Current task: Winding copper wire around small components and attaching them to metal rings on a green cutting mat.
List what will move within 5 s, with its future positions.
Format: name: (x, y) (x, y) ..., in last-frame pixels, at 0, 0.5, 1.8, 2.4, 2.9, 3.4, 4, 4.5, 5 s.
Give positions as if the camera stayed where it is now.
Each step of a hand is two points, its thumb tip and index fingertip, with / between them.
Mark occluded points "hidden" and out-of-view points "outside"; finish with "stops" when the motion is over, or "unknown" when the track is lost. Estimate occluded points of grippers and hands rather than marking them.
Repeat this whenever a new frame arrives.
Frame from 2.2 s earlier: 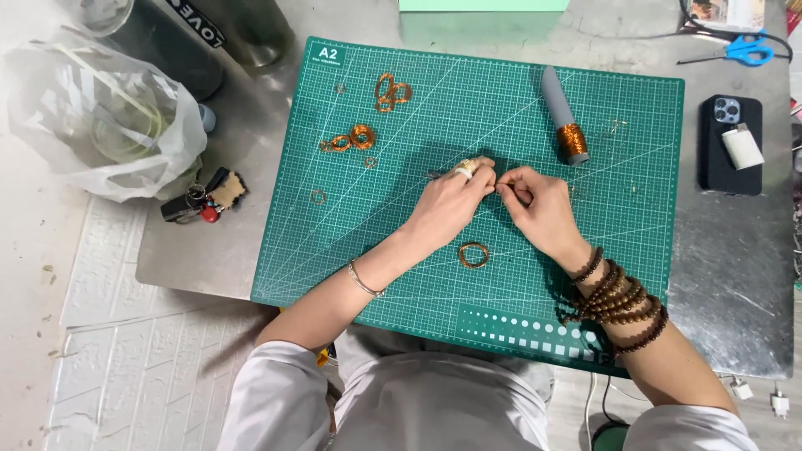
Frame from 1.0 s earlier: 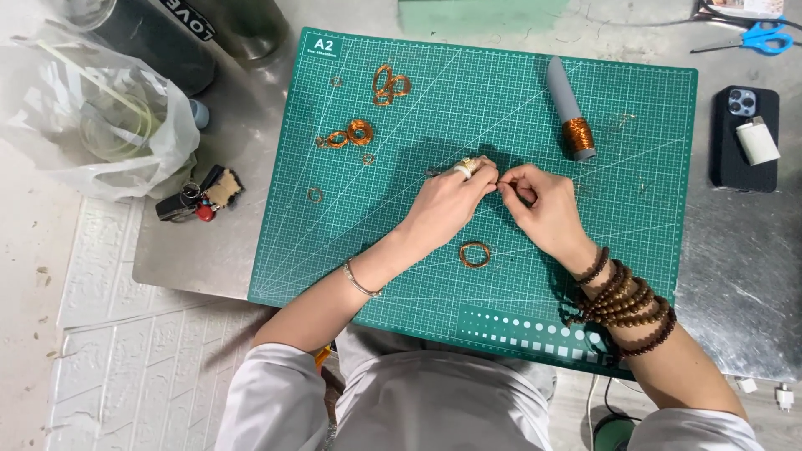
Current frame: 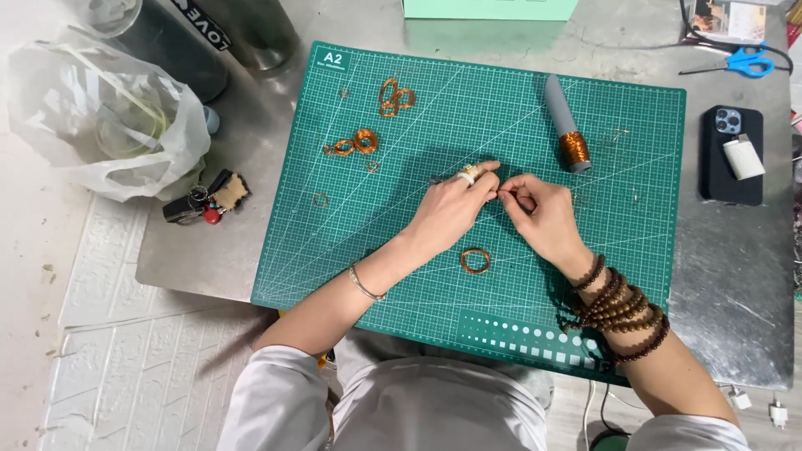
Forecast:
left hand: (495, 191)/(491, 194) (494, 189)/(490, 194) (489, 196)/(490, 188) (486, 207)/(485, 208) (489, 213)/(491, 219) (479, 196)/(486, 194) (491, 207)/(493, 211) (492, 206)/(492, 211) (485, 204)/(487, 209)
right hand: (505, 196)/(504, 195) (507, 195)/(505, 195) (512, 195)/(510, 195) (507, 215)/(500, 211) (502, 215)/(491, 221) (519, 210)/(505, 208) (510, 211)/(493, 208) (510, 209)/(501, 202) (515, 212)/(510, 215)

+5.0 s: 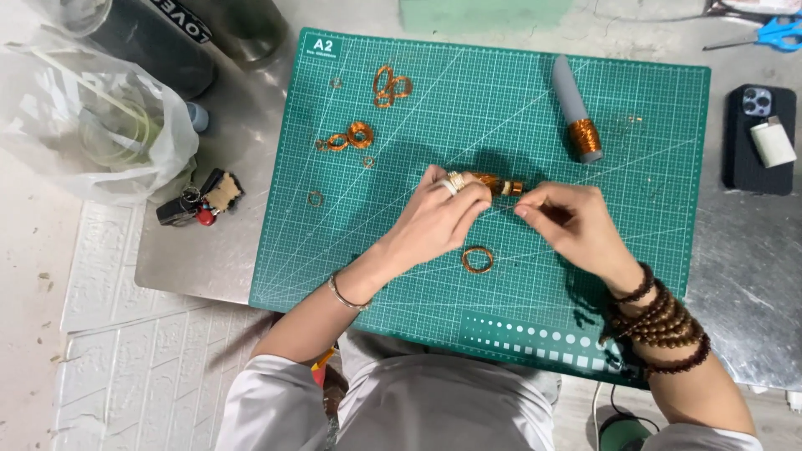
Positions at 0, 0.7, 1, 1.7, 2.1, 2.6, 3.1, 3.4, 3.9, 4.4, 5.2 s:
left hand: (486, 203)/(488, 208) (489, 205)/(491, 206) (485, 199)/(488, 198) (480, 194)/(484, 183) stops
right hand: (519, 211)/(512, 215) (513, 213)/(504, 209) (520, 204)/(513, 202) (515, 194)/(515, 196) (512, 194)/(513, 198) (509, 196)/(512, 188) (508, 194)/(509, 192) (506, 195)/(507, 191) stops

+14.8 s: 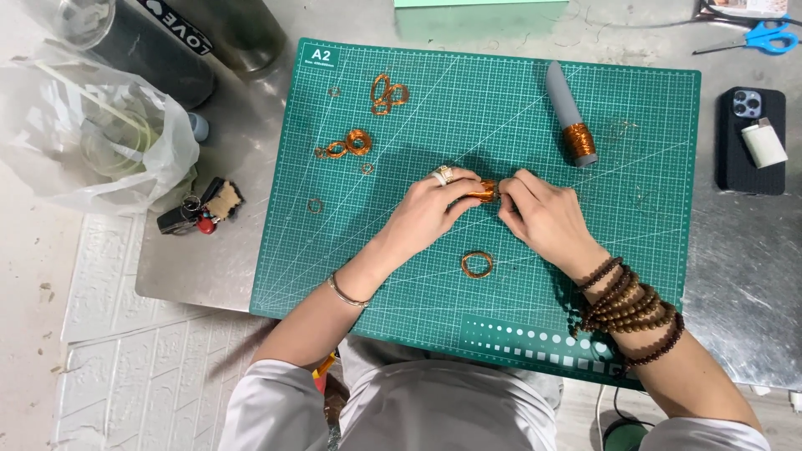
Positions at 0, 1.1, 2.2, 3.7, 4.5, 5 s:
left hand: (479, 201)/(484, 192) (496, 196)/(496, 189) (489, 188)/(492, 182) (494, 187)/(491, 186) (493, 189)/(492, 187) (489, 195)/(492, 190)

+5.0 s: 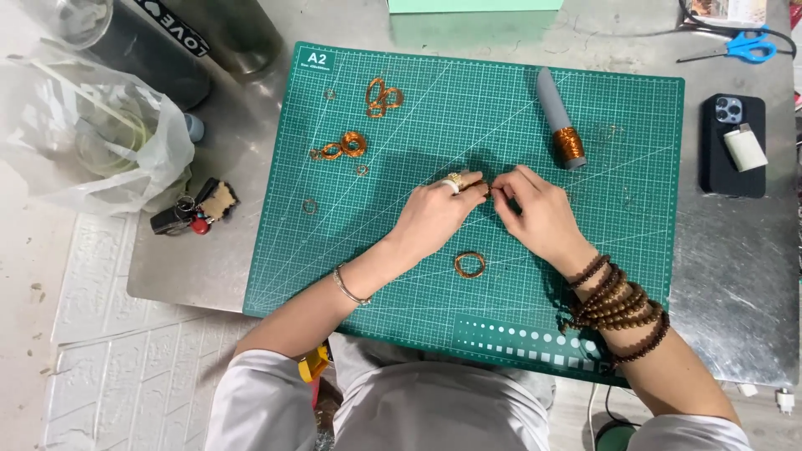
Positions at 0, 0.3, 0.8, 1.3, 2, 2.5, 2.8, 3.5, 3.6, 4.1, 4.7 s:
left hand: (481, 196)/(483, 192) (479, 199)/(483, 194) (477, 200)/(476, 189) (476, 201)/(475, 190) (478, 203)/(479, 193) (476, 202)/(478, 193) (477, 203)/(478, 193) (493, 208)/(492, 202) (492, 207)/(492, 199) (482, 199)/(483, 201) (477, 198)/(478, 199)
right hand: (495, 189)/(495, 190) (496, 190)/(496, 192) (494, 191)/(495, 191) (495, 189)/(492, 193) (493, 191)/(491, 195) (495, 196)/(495, 196) (496, 198)/(497, 196) (491, 200)/(492, 196) (490, 201)/(493, 196) (494, 204)/(489, 205) (499, 201)/(489, 198)

